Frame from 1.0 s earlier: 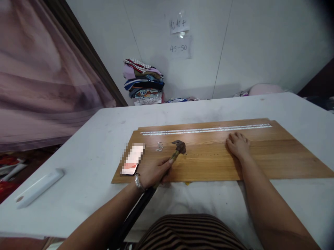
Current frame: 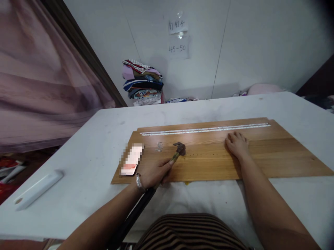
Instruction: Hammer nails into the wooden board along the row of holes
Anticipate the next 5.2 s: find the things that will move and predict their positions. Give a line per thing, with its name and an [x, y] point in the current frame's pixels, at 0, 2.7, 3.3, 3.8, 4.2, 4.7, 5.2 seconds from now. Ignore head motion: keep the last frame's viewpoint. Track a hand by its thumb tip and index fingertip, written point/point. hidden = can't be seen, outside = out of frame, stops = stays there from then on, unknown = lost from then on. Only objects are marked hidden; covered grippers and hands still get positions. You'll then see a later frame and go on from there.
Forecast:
claw hammer with black grip: [157, 182] hidden [156, 178] [201, 152] [218, 186] [211, 195] [206, 194]
right hand: [228, 138]/[226, 137] [228, 138]/[227, 137] [227, 136]/[225, 133] [188, 138]/[187, 136] [197, 166]/[198, 164] [188, 174]/[197, 176] [186, 173]/[194, 174]

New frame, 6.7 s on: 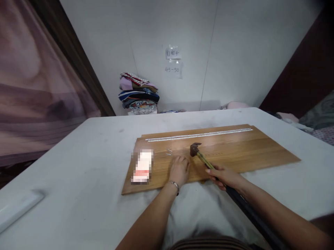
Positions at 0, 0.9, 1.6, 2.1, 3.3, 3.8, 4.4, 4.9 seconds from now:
right hand: [203, 171]/[207, 171] [204, 171]/[209, 173] [205, 171]/[212, 174] stops

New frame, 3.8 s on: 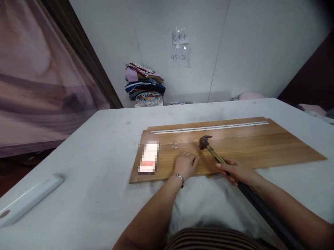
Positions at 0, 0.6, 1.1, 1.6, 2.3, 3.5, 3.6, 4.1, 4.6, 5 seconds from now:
right hand: [214, 164]/[221, 168] [214, 165]/[219, 167] [214, 165]/[221, 168] [215, 165]/[217, 165] stops

